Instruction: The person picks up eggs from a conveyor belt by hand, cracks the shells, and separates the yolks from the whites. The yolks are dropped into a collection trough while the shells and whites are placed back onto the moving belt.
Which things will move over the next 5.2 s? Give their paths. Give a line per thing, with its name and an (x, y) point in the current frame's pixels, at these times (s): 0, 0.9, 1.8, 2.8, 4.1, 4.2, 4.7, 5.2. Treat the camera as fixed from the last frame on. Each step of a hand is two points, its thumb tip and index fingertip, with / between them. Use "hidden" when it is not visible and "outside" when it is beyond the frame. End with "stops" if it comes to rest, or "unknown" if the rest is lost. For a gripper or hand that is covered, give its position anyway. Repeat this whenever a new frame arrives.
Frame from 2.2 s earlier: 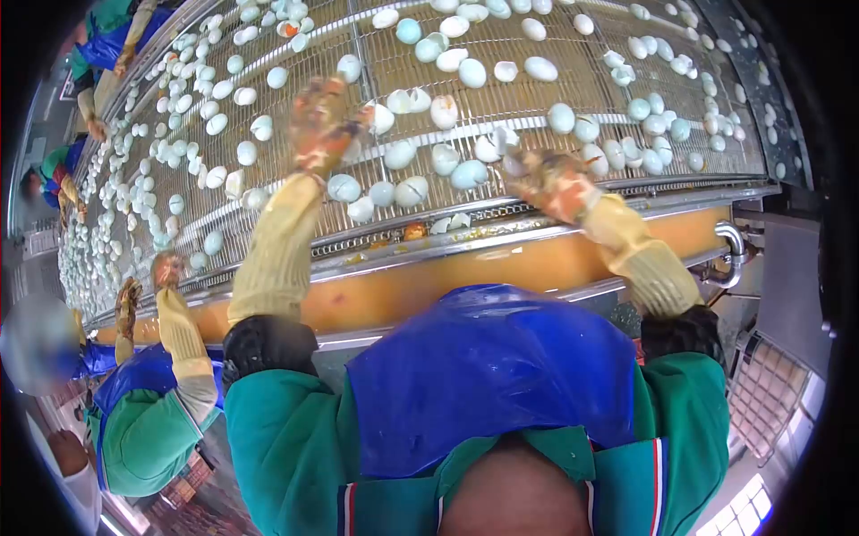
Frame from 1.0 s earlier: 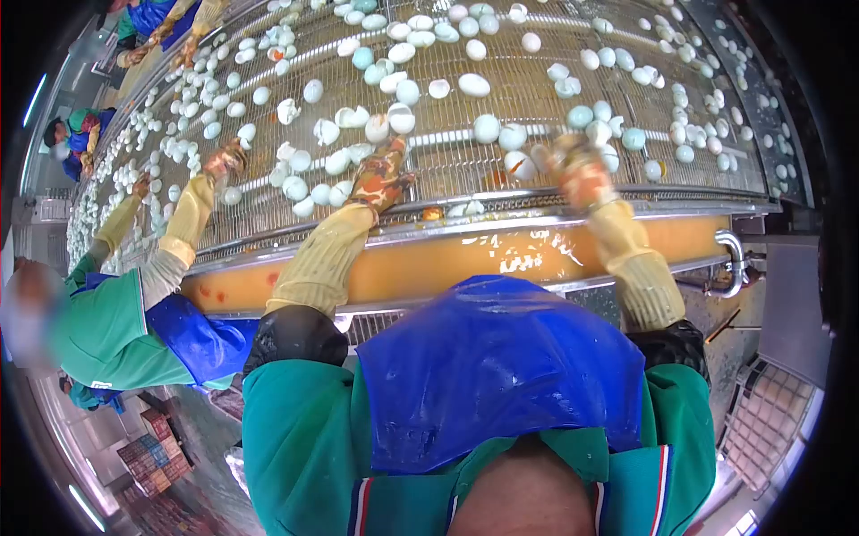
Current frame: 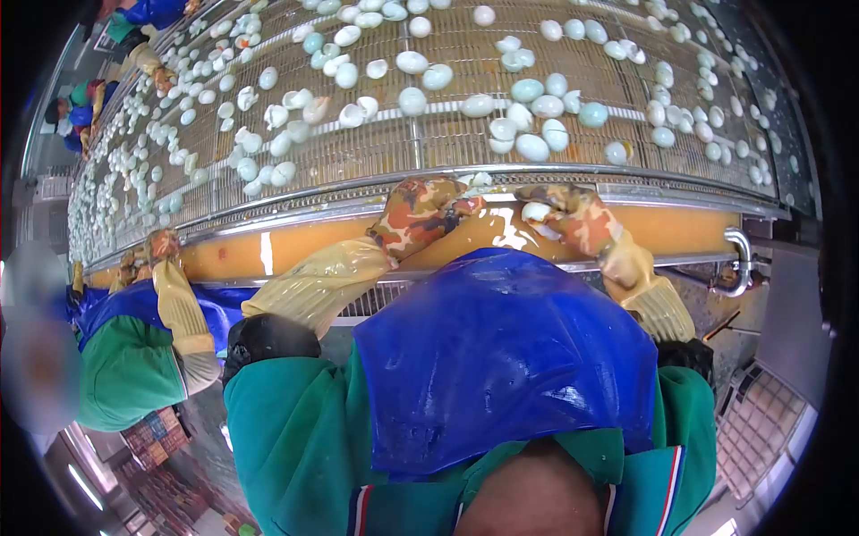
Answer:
pale egg with an orange crack: (537, 212) (656, 171) hidden hidden hidden hidden hidden hidden
pale blue-grey cracked egg: (616, 153) (616, 153) (498, 114) (680, 203) (694, 224) (694, 224) (694, 224) (721, 227)
split white egg: hidden hidden hidden (735, 139) (668, 105) (669, 104) (752, 197) (767, 198)
left hand: (447, 205)/(458, 190) (564, 208)/(569, 187) (527, 155)/(525, 146) (689, 207)/(687, 188) (646, 122)/(634, 111) (644, 118)/(632, 109) (721, 190)/(713, 172) (727, 222)/(728, 208)
right hand: (544, 216)/(534, 203) (658, 175)/(657, 150) (535, 124)/(526, 117) (735, 225)/(727, 208) (675, 128)/(673, 125) (679, 125)/(675, 120) (759, 197)/(755, 183) (776, 197)/(768, 182)

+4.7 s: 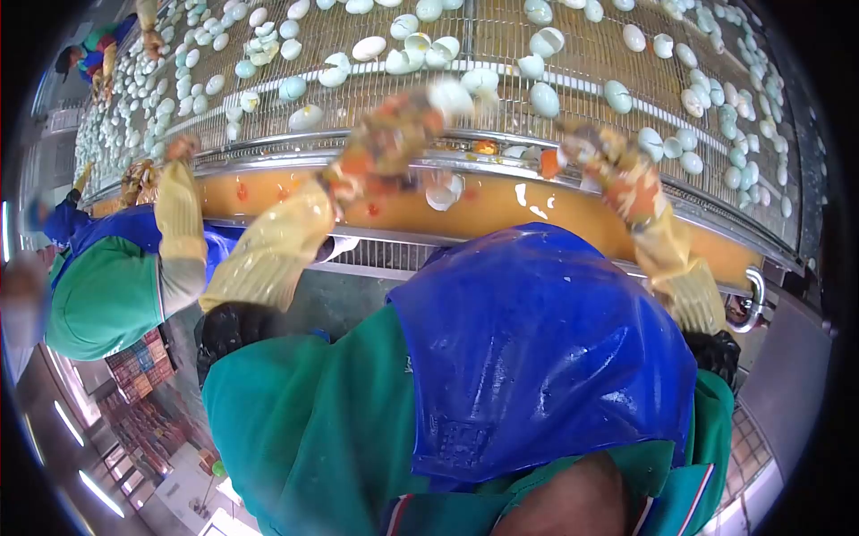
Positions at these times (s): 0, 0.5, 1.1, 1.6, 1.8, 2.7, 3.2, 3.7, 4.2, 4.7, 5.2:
pale blue-grey cracked egg: (443, 192) (527, 213) hidden hidden hidden hidden hidden hidden hidden hidden hidden
split white egg: (570, 158) (659, 177) hidden hidden hidden hidden hidden hidden hidden hidden hidden
orange egg yolk: (549, 162) (585, 160) (585, 160) (585, 160) (585, 160) (585, 160) (677, 236) hidden hidden hidden hidden
greyish cracked egg: hidden hidden hidden hidden hidden (752, 192) (752, 192) (752, 192) (752, 192) (746, 180) (791, 231)
left hand: (429, 142)/(438, 116) (518, 203)/(527, 180) (587, 206)/(616, 190) (636, 155)/(630, 118) (661, 176)/(653, 148) (698, 145)/(687, 122) (740, 225)/(737, 212) (768, 255)/(766, 229) (777, 247)/(778, 236) (763, 212)/(761, 194) (779, 225)/(777, 209)
right hand: (581, 157)/(570, 129) (669, 173)/(660, 146) (621, 182)/(606, 161) (715, 193)/(699, 184) (696, 183)/(687, 176) (727, 164)/(722, 145) (763, 185)/(749, 169) (760, 262)/(759, 247) (793, 216)/(800, 206) (742, 188)/(738, 177) (787, 228)/(782, 217)

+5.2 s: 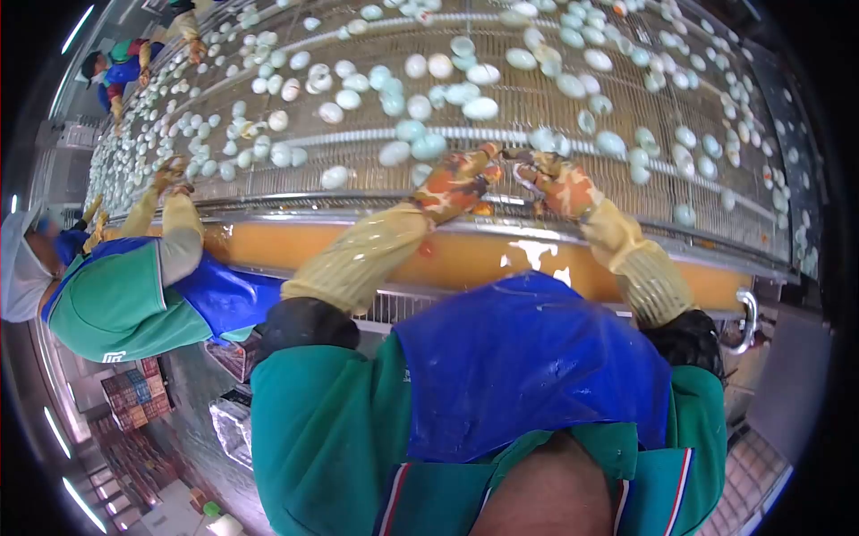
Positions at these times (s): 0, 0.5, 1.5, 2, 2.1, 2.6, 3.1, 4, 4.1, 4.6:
greyish cracked egg: (525, 174) (602, 273) hidden hidden hidden hidden hidden hidden hidden hidden
left hand: (490, 177)/(492, 156) (551, 247)/(561, 243) (645, 243)/(642, 224) (665, 198)/(654, 179) (665, 170)/(648, 143) (705, 229)/(697, 203) (677, 182)/(675, 182) (745, 247)/(745, 231) (745, 249)/(746, 234) (770, 271)/(766, 251)
right hand: (525, 174)/(517, 164) (603, 271)/(592, 252) (645, 266)/(630, 245) (689, 273)/(682, 261) (692, 280)/(686, 267) (769, 210)/(763, 197) (699, 190)/(697, 182) (760, 283)/(758, 267) (762, 282)/(759, 269) (782, 272)/(779, 256)

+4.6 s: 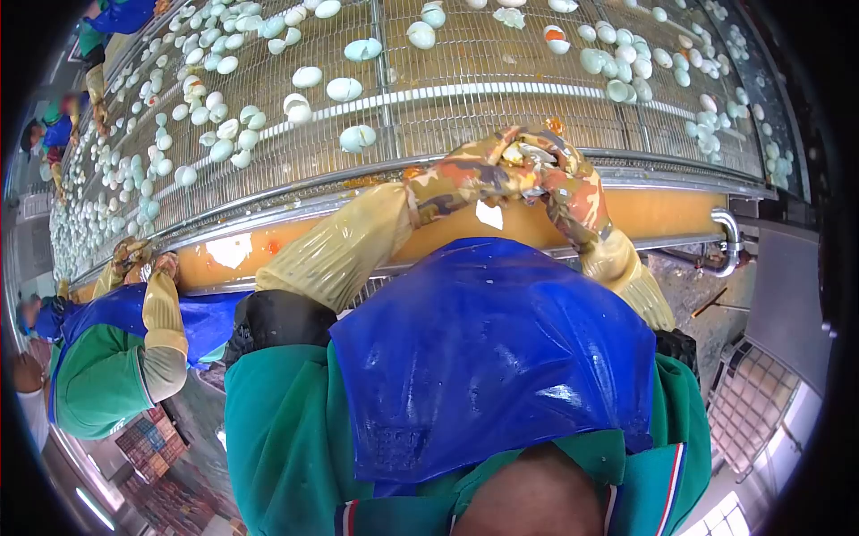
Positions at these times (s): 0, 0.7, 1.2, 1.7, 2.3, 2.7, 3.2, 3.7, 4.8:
white egg with exposed yolk: (556, 39) (556, 39) (535, 66) (599, 107) stops
pale green cracked egg: (421, 35) (421, 35) (421, 35) (421, 35) (488, 30) (539, 33) hidden hidden hidden
left hand: (522, 177)/(524, 143) (499, 100)/(520, 102) (550, 62)/(529, 52) (602, 174)/(601, 175) (429, 42)/(414, 30) (548, 44)/(533, 27) (692, 201)/(693, 195) (683, 80)/(672, 68) (753, 175)/(754, 161)
right hand: (539, 169)/(530, 140) (585, 83)/(575, 71) (598, 115)/(589, 99) (637, 143)/(620, 134) (656, 146)/(655, 112) (679, 137)/(678, 116) (714, 199)/(706, 185) (750, 152)/(747, 134) (757, 188)/(751, 172)

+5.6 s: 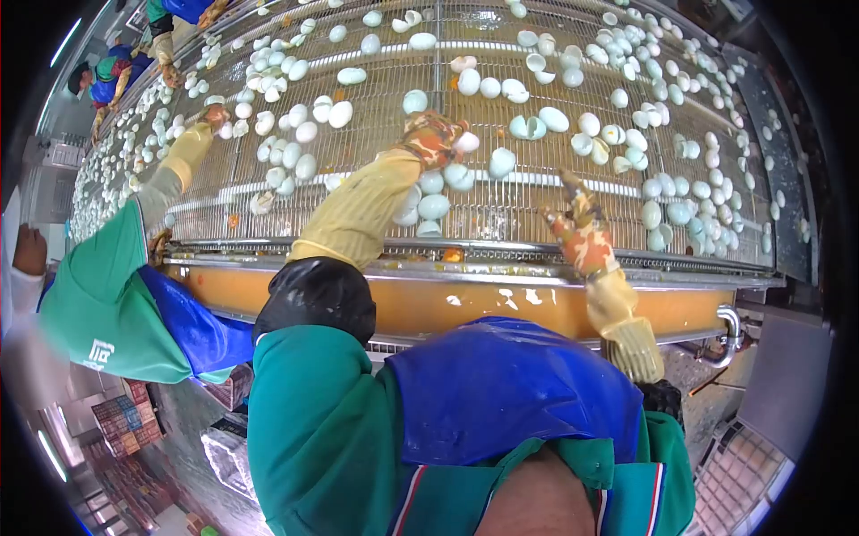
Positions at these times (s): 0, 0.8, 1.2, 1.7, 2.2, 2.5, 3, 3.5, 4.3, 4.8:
pinkish white egg: (464, 142) (594, 291) hidden hidden hidden hidden hidden hidden hidden hidden
orange egg yolk: hidden hidden (620, 247) (619, 139) hidden hidden hidden hidden hidden hidden
pale cracked egg: hidden hidden hidden (558, 119) (558, 119) (558, 119) (654, 205) (720, 300) hidden hidden
left hand: (455, 150)/(457, 127) (605, 297)/(607, 276) (632, 221)/(621, 210) (657, 221)/(651, 194) (619, 205)/(628, 204) (617, 181)/(608, 154) (568, 117)/(565, 101) (720, 290)/(726, 274) (742, 305)/(742, 293) (726, 224)/(722, 205)
right hand: (606, 237)/(606, 233) (602, 299)/(594, 280) (731, 219)/(753, 226) (672, 191)/(671, 177) (602, 142)/(593, 129) (610, 125)/(604, 112) (724, 228)/(717, 220) (724, 320)/(720, 309) (742, 314)/(737, 300) (750, 288)/(743, 277)

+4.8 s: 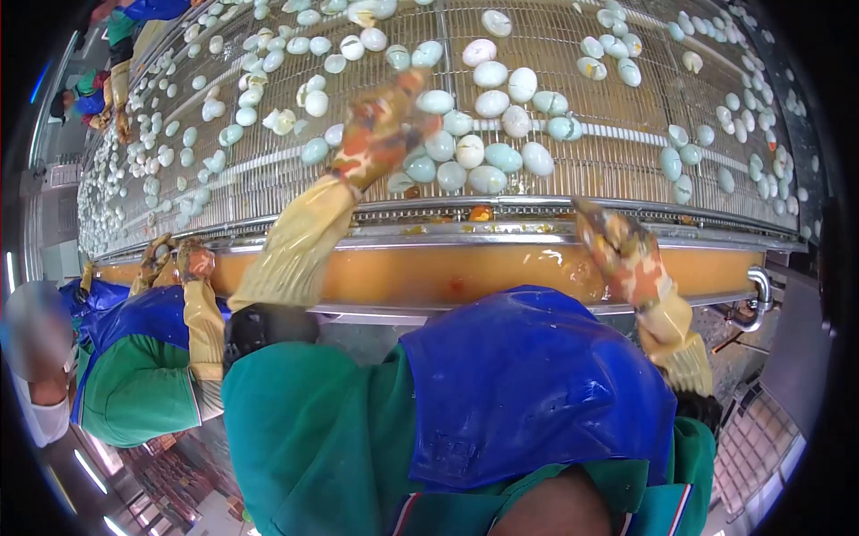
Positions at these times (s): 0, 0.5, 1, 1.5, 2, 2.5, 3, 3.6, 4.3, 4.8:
off-white cracked egg: (537, 158) (594, 207) (652, 269) (749, 235) hidden hidden hidden hidden hidden hidden
light blue cracked egg: (487, 180) (487, 180) (510, 178) (534, 177) (726, 251) (726, 272) hidden hidden hidden hidden
whitish egg: hidden hidden hidden hidden (746, 137) (746, 137) (746, 137) (767, 197) (780, 273) (816, 267)
left hand: (436, 127)/(431, 96) (464, 144)/(460, 123) (516, 200)/(509, 164) (527, 168)/(525, 155) (724, 231)/(716, 212) (719, 272)/(714, 253) (730, 179)/(718, 159) (725, 208)/(718, 194) (739, 188)/(726, 174) (741, 197)/(733, 189)
right hand: (586, 245)/(572, 220) (535, 170)/(529, 158) (654, 258)/(640, 240) (748, 222)/(743, 197) (745, 246)/(748, 211) (729, 284)/(726, 264) (772, 190)/(773, 181) (737, 153)/(733, 145) (780, 275)/(778, 264) (819, 263)/(813, 255)

